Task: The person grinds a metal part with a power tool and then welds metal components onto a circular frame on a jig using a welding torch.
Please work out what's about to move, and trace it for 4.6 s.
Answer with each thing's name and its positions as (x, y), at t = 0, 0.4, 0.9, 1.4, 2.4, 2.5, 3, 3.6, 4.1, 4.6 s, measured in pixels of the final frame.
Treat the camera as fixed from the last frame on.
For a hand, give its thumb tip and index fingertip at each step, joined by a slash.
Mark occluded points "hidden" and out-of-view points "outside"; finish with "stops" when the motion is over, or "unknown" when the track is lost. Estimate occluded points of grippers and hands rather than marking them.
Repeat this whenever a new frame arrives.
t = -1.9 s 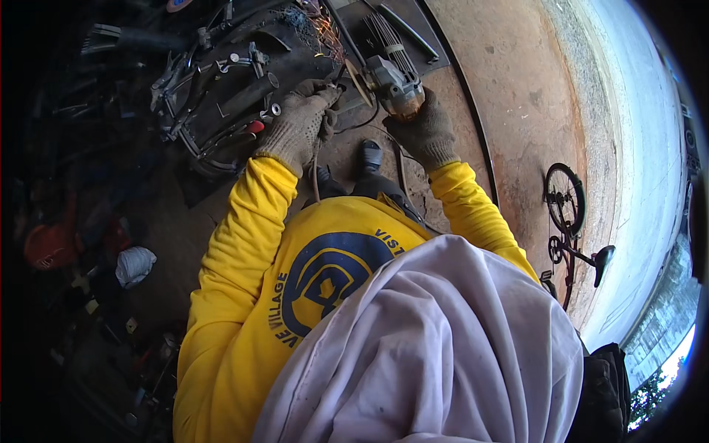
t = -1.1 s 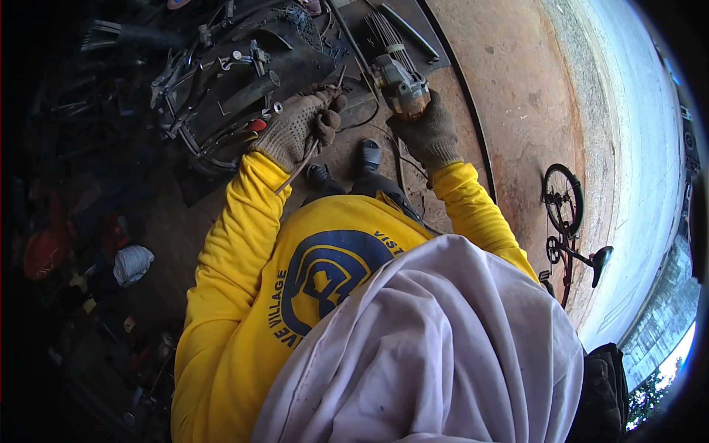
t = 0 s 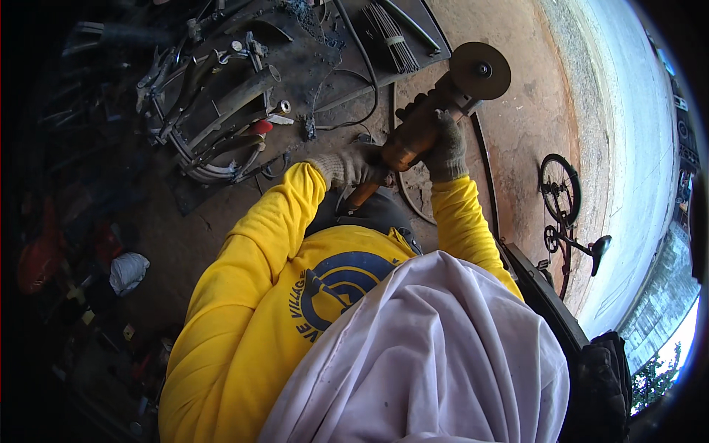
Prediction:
orange angle grinder: (427, 122) (371, 142) (327, 154) (366, 113) stops
curved metal rod: hidden hidden hidden (254, 234) (242, 240) (238, 234) (209, 212) (191, 219) (219, 224) (218, 221)
left hand: (392, 186)/(393, 171) (338, 212)/(340, 192) (335, 174)/(324, 162) (289, 255)/(284, 247) (271, 266)/(266, 252) (264, 257)/(259, 247) (211, 221)/(212, 219) (199, 232)/(200, 230) (214, 245)/(216, 243) (217, 243)/(214, 240)
right hand: (440, 114)/(422, 95) (373, 137)/(366, 128) (311, 106)/(337, 99) (315, 56)/(330, 44) (357, 112)/(362, 91) (377, 134)/(383, 128) (377, 153)/(385, 153) (358, 180)/(365, 182) (330, 176)/(338, 181) (347, 170)/(357, 170)

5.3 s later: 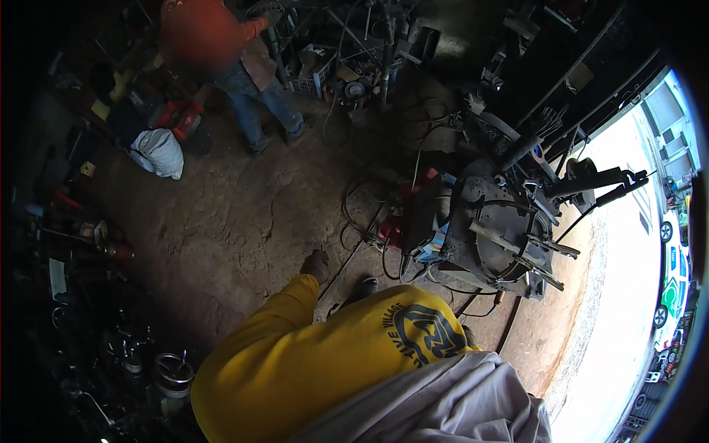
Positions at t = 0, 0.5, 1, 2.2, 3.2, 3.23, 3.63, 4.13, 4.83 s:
curved metal rod: (349, 258) (356, 252) (423, 224) (433, 238) (462, 236) (465, 236) (474, 244) (478, 238) (478, 235)
left hand: (324, 261)/(323, 260) (341, 249)/(338, 243) (425, 218)/(422, 207) (437, 231)/(442, 221) (457, 214)/(467, 213) (460, 215)/(469, 213) (473, 226)/(480, 228) (483, 233)/(486, 238) (481, 234)/(483, 236)
right hand: (454, 322)/(453, 326) (454, 319)/(452, 324) (449, 275)/(435, 272) (453, 276)/(446, 280) (486, 299)/(477, 296) (486, 298)/(477, 295) (487, 284)/(476, 279) (484, 274)/(478, 266) (486, 275)/(479, 265)

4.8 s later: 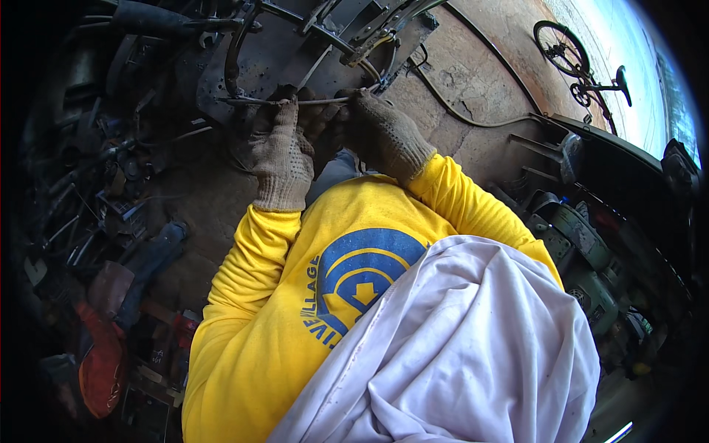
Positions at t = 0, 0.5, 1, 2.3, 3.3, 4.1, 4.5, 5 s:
curved metal rod: (290, 103) (293, 100) (294, 89) (305, 90) (303, 79) (306, 90) (303, 95) (298, 96)
left hand: (287, 103)/(293, 94) (291, 97)/(296, 95) (297, 89)/(304, 86) (292, 82)/(300, 83) (297, 105)/(297, 93) (296, 85)/(307, 82) (294, 110)/(285, 98) (274, 124)/(271, 96)
right hand: (365, 94)/(344, 98) (362, 91)/(341, 99) (368, 90)/(349, 101) (369, 93)/(349, 100) (374, 90)/(364, 96) (372, 86)/(342, 88) (355, 104)/(343, 105) (356, 96)/(335, 102)

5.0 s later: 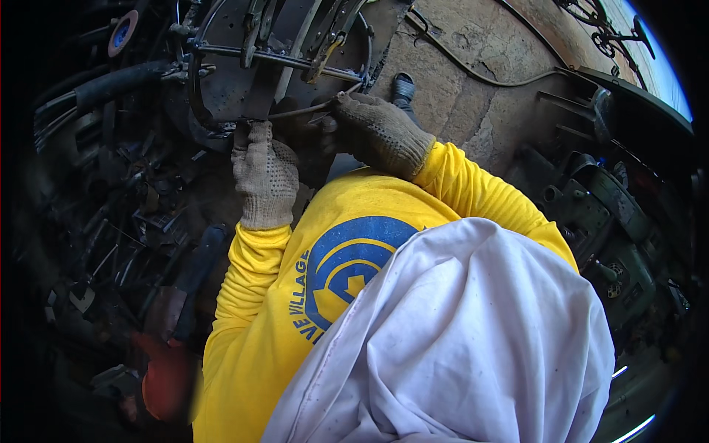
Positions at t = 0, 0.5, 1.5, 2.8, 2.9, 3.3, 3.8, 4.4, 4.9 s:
curved metal rod: (284, 114) (279, 110) (288, 110) (285, 111) (286, 110) (290, 105) (289, 110) (296, 106) (293, 115)
left hand: (271, 143)/(259, 119) (279, 115)/(272, 111) (272, 124)/(270, 108) (282, 138)/(264, 115) (280, 142)/(265, 115) (273, 139)/(259, 117) (294, 124)/(278, 100) (276, 114)/(279, 105) (279, 131)/(274, 106)
right hand: (342, 103)/(323, 111) (353, 93)/(331, 104) (348, 99)/(330, 106) (343, 95)/(325, 105) (344, 95)/(326, 106) (369, 112)/(359, 120) (405, 114)/(400, 118) (362, 88)/(369, 84) (403, 72)/(406, 68)

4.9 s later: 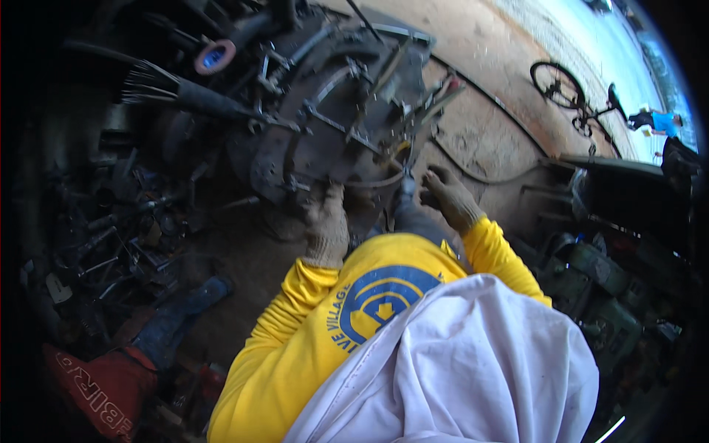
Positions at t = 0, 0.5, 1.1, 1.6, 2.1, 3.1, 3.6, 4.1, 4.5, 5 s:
curved metal rod: (357, 184) (359, 180) (357, 189) (361, 172) (353, 169) (342, 168) stops
welding electrode holder with electrode: hidden outside outside (595, 69) (532, 241) (478, 250) (478, 248) (480, 247) stops
left hand: (342, 193)/(344, 173) (341, 174)/(346, 167) (343, 163)/(352, 157) (345, 167)/(352, 163) (338, 184)/(331, 168) (320, 183)/(311, 174) (315, 187)/(310, 173) (322, 195)/(314, 172) (325, 184)/(323, 170) (320, 193)/(317, 172)
right hand: (435, 170)/(433, 168) outside outside (594, 77)/(579, 65) (498, 249)/(505, 234) (456, 272)/(459, 257) (456, 269)/(459, 255) (458, 269)/(461, 257) stops

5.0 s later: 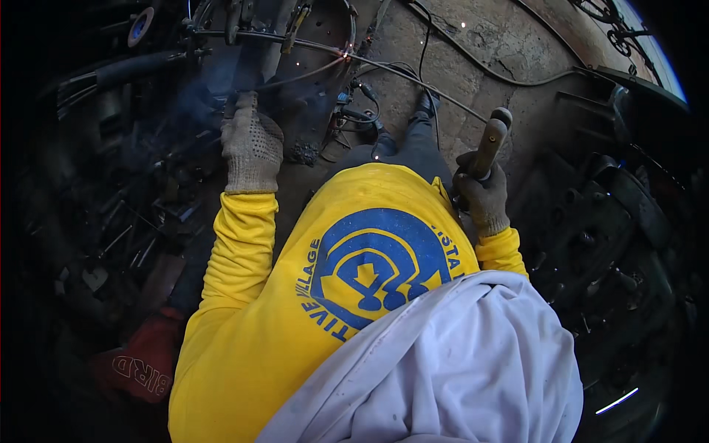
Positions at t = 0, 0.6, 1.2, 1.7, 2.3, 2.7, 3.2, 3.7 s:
left hand: (260, 116)/(250, 95) (254, 100)/(260, 90) (248, 92)/(267, 79) (260, 116)/(247, 92) (258, 110)/(248, 95) (253, 105)/(253, 97) (264, 112)/(254, 88) (260, 116)/(249, 92)

